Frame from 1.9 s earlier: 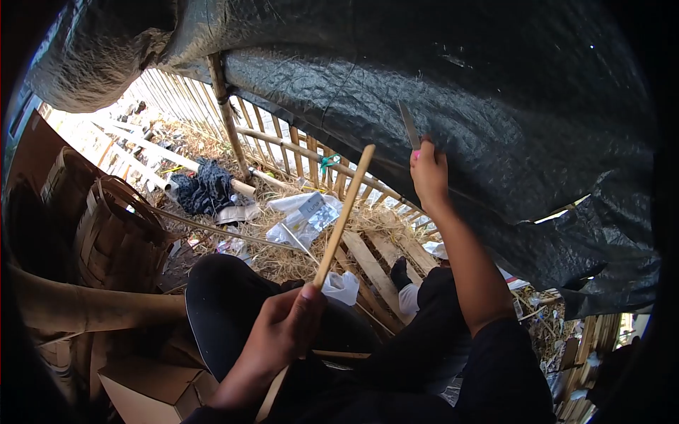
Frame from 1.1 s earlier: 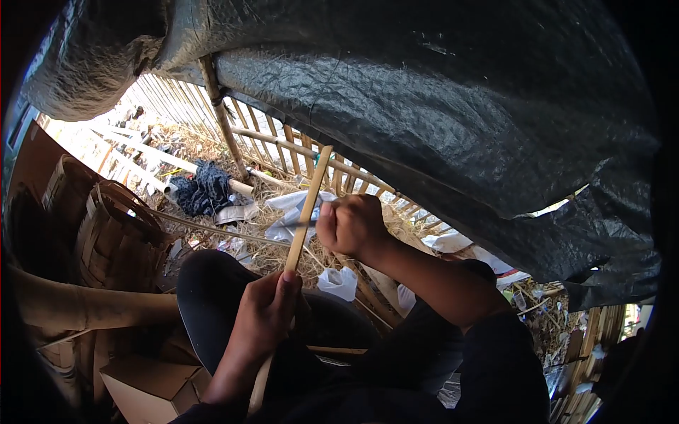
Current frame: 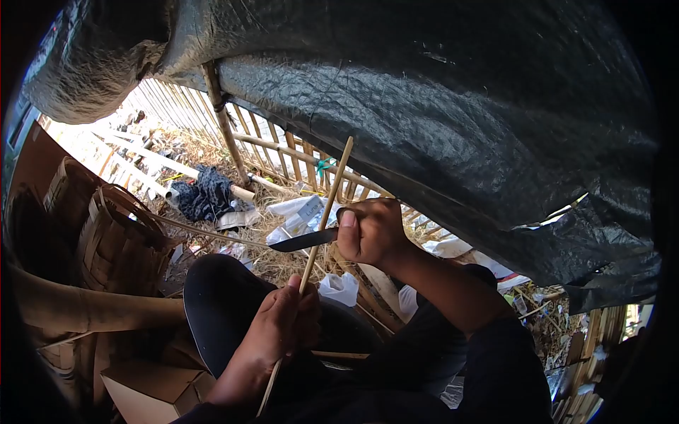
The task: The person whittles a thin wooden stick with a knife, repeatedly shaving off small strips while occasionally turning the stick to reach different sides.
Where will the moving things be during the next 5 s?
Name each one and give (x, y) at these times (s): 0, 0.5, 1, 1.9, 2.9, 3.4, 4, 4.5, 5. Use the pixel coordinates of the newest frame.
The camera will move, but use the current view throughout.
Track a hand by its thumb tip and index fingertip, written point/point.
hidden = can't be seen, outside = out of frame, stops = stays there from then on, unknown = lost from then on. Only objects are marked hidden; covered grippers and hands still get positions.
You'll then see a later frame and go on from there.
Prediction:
thin bamboo stick: (306, 276) (299, 277) (294, 273) (311, 293) (293, 276) (302, 265) (321, 262) (319, 270) (311, 268)
knife with pink handle: (327, 235) (321, 226) (407, 146) (355, 182) (316, 243) (360, 148) (352, 161) (359, 163) (343, 163)
left hand: (292, 270)/(302, 308) (287, 269)/(297, 306) (278, 283)/(298, 319) (300, 282)/(327, 305) (284, 261)/(310, 288) (295, 252)/(316, 281) (318, 249)/(334, 279) (321, 268)/(328, 293) (313, 261)/(320, 284)
right hand: (343, 215)/(352, 229) (336, 209)/(344, 222) (420, 131)/(401, 167) (333, 192)/(340, 196) (320, 243)/(341, 225) (372, 152)/(360, 170) (356, 164)/(371, 192) (363, 162)/(377, 190) (346, 166)/(358, 190)

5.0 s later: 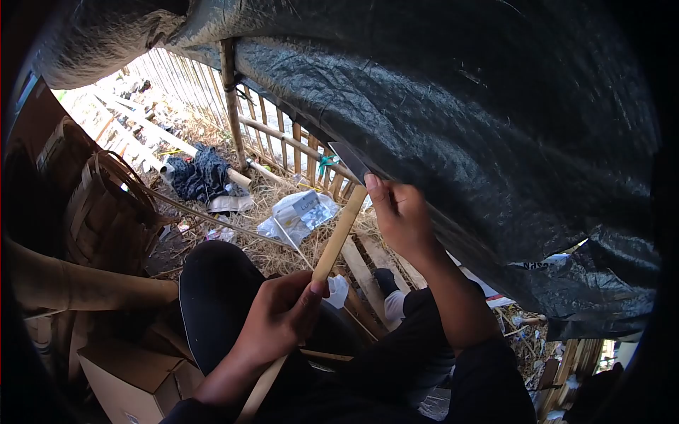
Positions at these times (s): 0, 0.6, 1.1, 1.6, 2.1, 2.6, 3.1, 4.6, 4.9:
thin bamboo stick: (318, 282) (311, 281) (309, 284) (310, 288) (301, 285) (321, 285) (318, 280) (313, 292) (308, 282)
knife with pink handle: (363, 174) (356, 181) (354, 186) (355, 192) (331, 229) (403, 166) (361, 177) (353, 203) (327, 246)
left hand: (323, 276)/(326, 299) (313, 272)/(324, 299) (308, 272)/(321, 302) (307, 277)/(321, 306) (293, 270)/(311, 301) (312, 281)/(327, 311) (320, 277)/(322, 307) (313, 282)/(321, 312) (305, 271)/(316, 304)
right hand: (367, 178)/(373, 204) (360, 184)/(376, 220) (359, 191)/(372, 227) (362, 195)/(380, 234) (343, 228)/(362, 268) (415, 161)/(408, 206) (368, 180)/(374, 214) (358, 209)/(373, 245) (333, 248)/(359, 282)

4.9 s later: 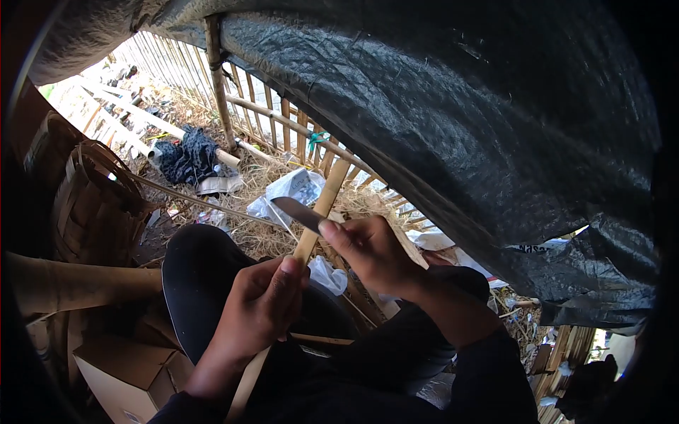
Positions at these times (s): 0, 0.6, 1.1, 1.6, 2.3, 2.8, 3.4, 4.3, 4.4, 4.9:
thin bamboo stick: (297, 264) (305, 267) (297, 268) (303, 279) (299, 269) (285, 272) (314, 271) (316, 270) (313, 272) (299, 276)
knife with pink handle: (317, 223) (340, 216) (314, 224) (316, 222) (318, 220) (311, 193) (320, 207) (338, 235) (330, 235) (325, 227)
left hand: (293, 251)/(306, 288) (301, 261)/(312, 296) (293, 248)/(304, 286) (295, 259)/(305, 299) (293, 253)/(308, 286) (282, 247)/(299, 282) (304, 253)/(316, 294) (313, 267)/(318, 305) (309, 264)/(318, 301) (293, 262)/(292, 302)
right hand: (324, 225)/(353, 262) (349, 208)/(366, 230) (333, 198)/(342, 221) (394, 130)/(391, 158) (341, 195)/(345, 218) (330, 178)/(339, 198) (401, 173)/(392, 210) (367, 200)/(367, 225) (354, 208)/(354, 228) (389, 127)/(389, 155)

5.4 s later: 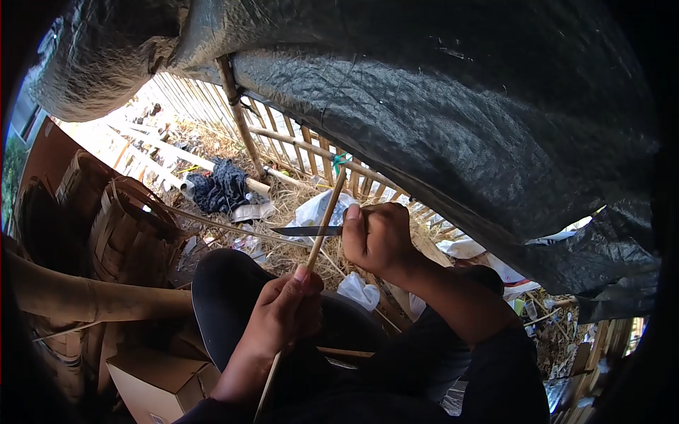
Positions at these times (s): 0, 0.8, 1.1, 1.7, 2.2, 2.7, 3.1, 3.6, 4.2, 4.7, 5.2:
thin bamboo stick: (308, 272) (295, 284) (284, 284) (291, 288) (267, 288) (277, 288) (267, 289) (287, 287) (306, 297) (305, 303) (302, 291)
knife with pink handle: (330, 230) (316, 258) (303, 256) (321, 239) (381, 150) (319, 208) (362, 175) (357, 177) (385, 155) (362, 159) (355, 168)
left hand: (300, 262)/(306, 296) (286, 276)/(303, 304) (281, 271)/(295, 300) (278, 285)/(294, 316) (259, 278)/(270, 316) (274, 284)/(283, 317) (253, 277)/(270, 312) (276, 278)/(293, 310) (302, 287)/(319, 310) (295, 295)/(316, 316) (290, 292)/(307, 318)
right hand: (345, 209)/(360, 236) (327, 230)/(347, 261) (317, 234)/(331, 247) (340, 209)/(355, 242) (395, 141)/(390, 174) (335, 185)/(349, 215) (376, 155)/(373, 199) (327, 206)/(336, 203) (347, 171)/(365, 176) (367, 169)/(375, 190) (360, 171)/(377, 204)

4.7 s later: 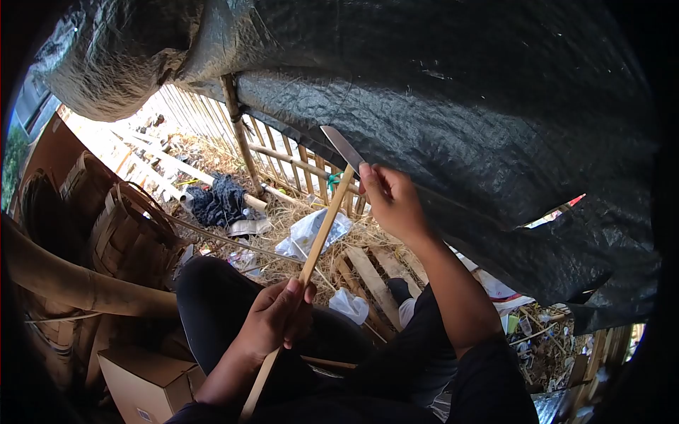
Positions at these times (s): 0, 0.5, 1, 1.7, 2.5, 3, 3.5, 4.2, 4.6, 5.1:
thin bamboo stick: (302, 283) (300, 272) (299, 269) (299, 268) (295, 267) (290, 267) (290, 268) (292, 273) (294, 275) (298, 281)
knife with pink handle: (355, 161) (350, 170) (333, 190) (343, 175) (342, 165) (330, 188) (328, 190) (320, 206) (325, 195) (339, 187)
left hand: (294, 275)/(312, 297) (290, 272)/(304, 299) (290, 268)/(302, 295) (283, 267)/(294, 296) (281, 262)/(293, 291) (276, 263)/(291, 293) (278, 263)/(291, 293) (280, 272)/(291, 301) (277, 273)/(289, 303) (284, 276)/(297, 307)
right hand: (360, 169)/(367, 190) (354, 171)/(369, 201) (340, 195)/(357, 224) (350, 177)/(364, 208) (346, 166)/(362, 198) (335, 189)/(350, 218) (333, 194)/(350, 219) (324, 212)/(344, 240) (332, 195)/(351, 223) (342, 192)/(356, 221)

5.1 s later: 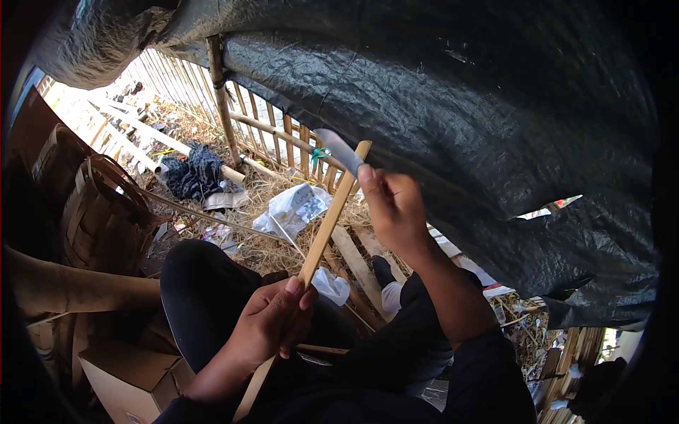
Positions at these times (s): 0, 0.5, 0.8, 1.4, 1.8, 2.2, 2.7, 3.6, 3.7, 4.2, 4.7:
thin bamboo stick: (306, 275) (304, 270) (301, 269) (304, 269) (318, 273) (303, 263) (306, 265) (322, 270) (305, 267) (301, 271) (307, 259)
knife with pink handle: (353, 163) (351, 160) (352, 157) (378, 139) (420, 126) (338, 214) (345, 202) (416, 133) (421, 129) (391, 169) (338, 239)
left hand: (289, 269)/(303, 304) (283, 269)/(295, 304) (279, 268)/(292, 302) (286, 269)/(300, 304) (302, 276)/(314, 312) (281, 262)/(306, 298) (307, 220)/(335, 251) (319, 254)/(332, 287) (307, 241)/(320, 274) (304, 250)/(315, 285) (295, 244)/(313, 279)
right hand: (360, 169)/(368, 203) (356, 164)/(366, 200) (359, 159)/(368, 196) (380, 140)/(385, 173) (419, 128)/(415, 159) (349, 214)/(358, 212) (356, 208)/(364, 207) (427, 126)/(420, 147) (439, 124)/(426, 147) (399, 134)/(405, 157) (374, 200)/(376, 224)

